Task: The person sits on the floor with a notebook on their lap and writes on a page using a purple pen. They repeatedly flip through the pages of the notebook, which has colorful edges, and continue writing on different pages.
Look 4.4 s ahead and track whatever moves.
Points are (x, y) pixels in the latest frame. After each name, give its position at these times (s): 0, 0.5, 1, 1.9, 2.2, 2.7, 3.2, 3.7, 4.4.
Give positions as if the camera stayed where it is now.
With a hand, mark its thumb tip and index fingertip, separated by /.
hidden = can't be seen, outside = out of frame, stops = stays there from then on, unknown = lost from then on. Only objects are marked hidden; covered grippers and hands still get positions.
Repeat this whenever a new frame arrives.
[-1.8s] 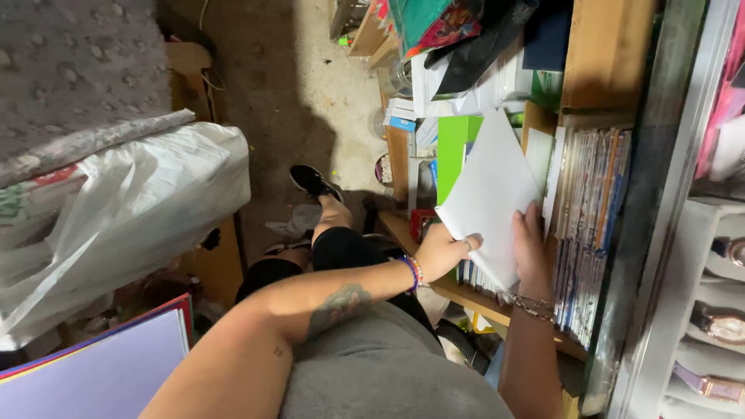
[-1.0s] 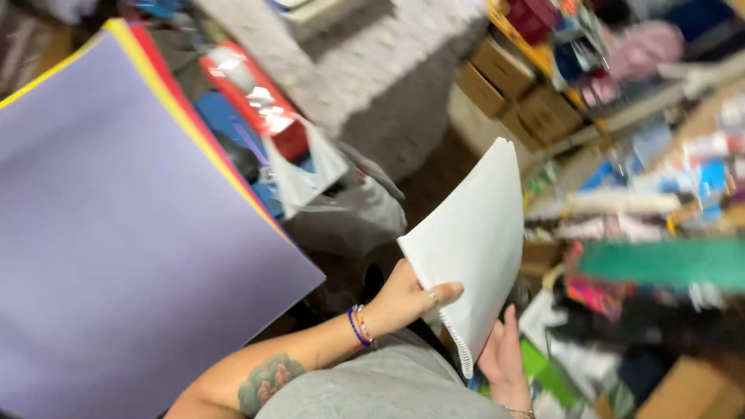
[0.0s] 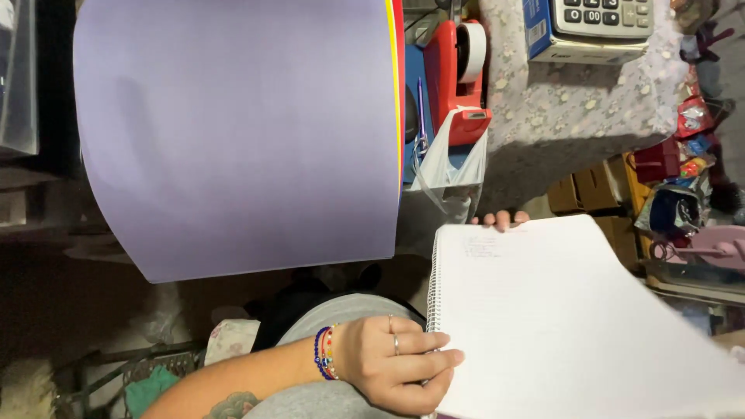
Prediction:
white spiral notebook: (547, 324) (496, 277) (471, 189) (263, 155) (254, 105) (260, 99) (263, 93) (275, 95) (302, 75)
left hand: (440, 379)/(436, 379) (386, 347)/(381, 348) (331, 284)/(367, 254) (221, 148)/(207, 140) (209, 119)/(211, 127) (229, 184)/(200, 141) (278, 223)/(224, 155) (272, 213)/(244, 165) (259, 188)/(265, 172)
right hand: (428, 278)/(422, 269) (420, 249)/(419, 241) (351, 180)/(358, 164) (294, 133)/(314, 90) (292, 85)/(304, 44) (335, 204)/(323, 120) (331, 186)/(315, 137) (391, 117)/(393, 113) (437, 100)/(442, 101)

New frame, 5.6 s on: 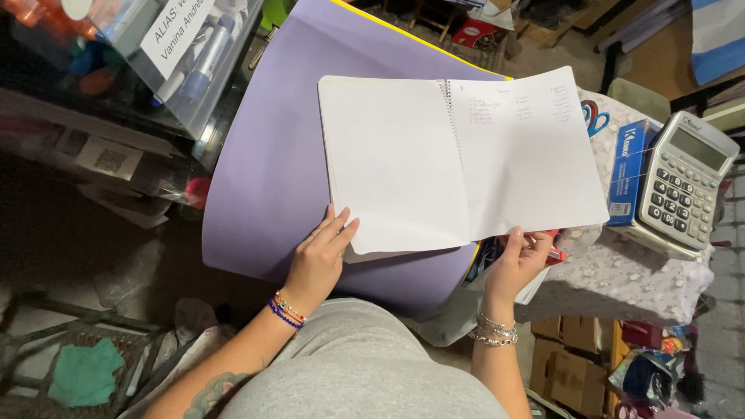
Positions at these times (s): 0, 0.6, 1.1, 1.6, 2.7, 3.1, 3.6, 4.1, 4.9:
white spiral notebook: (431, 163) (398, 168) (394, 168) (398, 178) (410, 192) (407, 191) (414, 194) (412, 194) (416, 188)
purple pen with ribbon: (502, 224) (502, 224) (502, 224) (506, 220) (492, 218) (485, 217) (495, 268) (484, 284) (462, 280)
left hand: (341, 237)/(358, 224) (348, 249)/(349, 209) (376, 268)/(384, 234) (361, 275)/(382, 240) (362, 283)/(392, 263) (346, 261)/(382, 239) (354, 278)/(383, 239) (376, 287)/(409, 278) (376, 281)/(394, 269)
right hand: (523, 231)/(526, 235) (430, 249)/(427, 249) (495, 253)/(499, 245) (488, 252)/(505, 234) (615, 294)/(631, 267) (461, 174)/(454, 162) (487, 246)/(497, 240) (459, 269)/(483, 263) (482, 254)/(471, 263)

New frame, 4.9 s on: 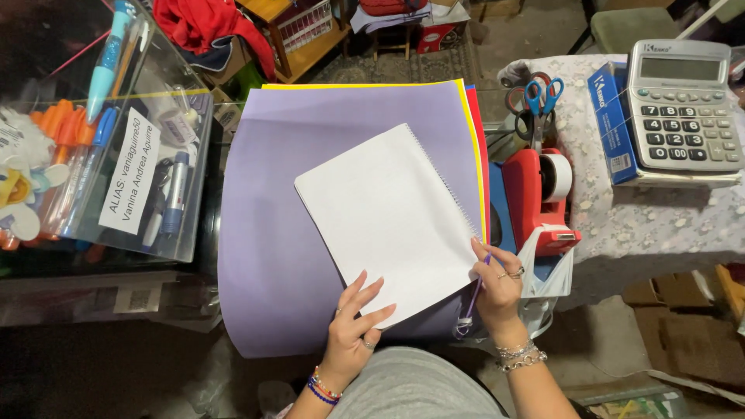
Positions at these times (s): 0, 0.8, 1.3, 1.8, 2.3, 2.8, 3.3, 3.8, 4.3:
white spiral notebook: (391, 223) (390, 219) (392, 221) (380, 200) (377, 212) stops
purple pen with ribbon: (475, 293) (483, 302) (485, 311) (563, 388) (512, 358) (512, 356) (503, 363) (499, 366) (476, 373)
stack of large colored paper sheets, lavender on top: (353, 215) (353, 215) (353, 215) (353, 215) (354, 199) (339, 211) (345, 211) (350, 207) (340, 210)
left hand: (376, 330)/(396, 310) (456, 296)/(487, 246) (464, 286)/(483, 261) (444, 268)/(453, 241) (473, 369)/(491, 342) (494, 391)/(498, 376) (498, 389)/(501, 372) (496, 390)/(495, 370) (486, 388)/(480, 374)
right hand: (484, 261)/(477, 274) (485, 271)/(490, 281) (492, 267)/(494, 289) (541, 334)/(528, 345) (502, 367)/(480, 341) (488, 366)/(468, 361) (481, 398)/(466, 364) (477, 397)/(473, 361) (461, 399)/(469, 360)

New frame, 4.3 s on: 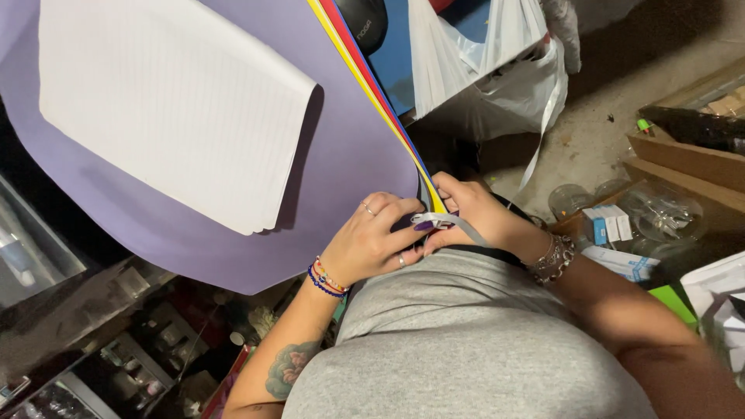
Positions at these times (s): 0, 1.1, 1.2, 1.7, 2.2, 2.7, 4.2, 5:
white spiral notebook: (175, 107) (175, 107) (175, 107) (175, 107) (177, 103) (197, 100) (203, 78) (203, 78)
purple pen with ribbon: (428, 223) (452, 198) (453, 196) (443, 190) (421, 150) (281, 125) (44, 51) (40, 29)
stack of large colored paper sheets, lavender on top: (198, 105) (204, 121) (204, 123) (222, 105) (241, 67) stops
left hand: (428, 248)/(423, 230) (414, 248)/(417, 231) (412, 252)/(418, 231) (350, 226)/(346, 206) (273, 219)/(225, 189) (246, 227)/(231, 199) (154, 152)/(107, 141) (156, 150)/(105, 142)
right hand: (421, 256)/(427, 204) (435, 229)/(433, 212) (434, 229)/(432, 213) (428, 200)/(433, 186) (353, 90)/(341, 37) (230, 115)/(238, 78) (68, 111)/(90, 109) (73, 86)/(92, 86)

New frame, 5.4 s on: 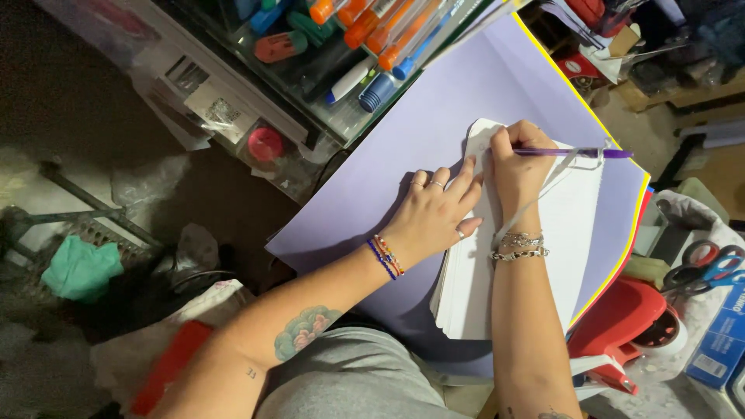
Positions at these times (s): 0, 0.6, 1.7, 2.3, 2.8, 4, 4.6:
purple pen with ribbon: (565, 152) (566, 153) (570, 151) (565, 151) (582, 161) (573, 160) (575, 161)
right hand: (499, 130)/(502, 151) (498, 128)/(497, 152) (510, 131)/(509, 150) (512, 135)/(512, 154) (515, 131)/(517, 158) (510, 132)/(513, 158) (510, 127)/(514, 151)

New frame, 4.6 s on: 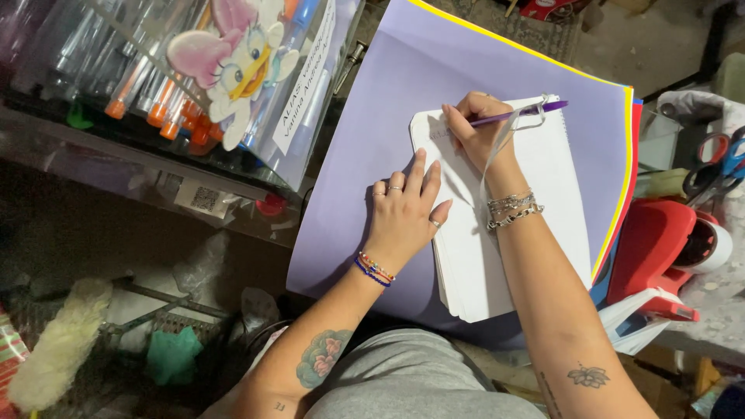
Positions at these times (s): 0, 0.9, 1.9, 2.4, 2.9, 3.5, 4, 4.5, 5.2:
purple pen with ribbon: (511, 114) (513, 109) (500, 121) (493, 126) (501, 124) (501, 123) (503, 123) (505, 120) (509, 121)
right hand: (439, 109)/(453, 128) (452, 106)/(462, 126) (430, 117)/(444, 139) (424, 130)/(443, 144) (435, 126)/(450, 141) (437, 128)/(451, 142) (443, 126)/(455, 142) (449, 126)/(459, 142) (455, 120)/(462, 139)

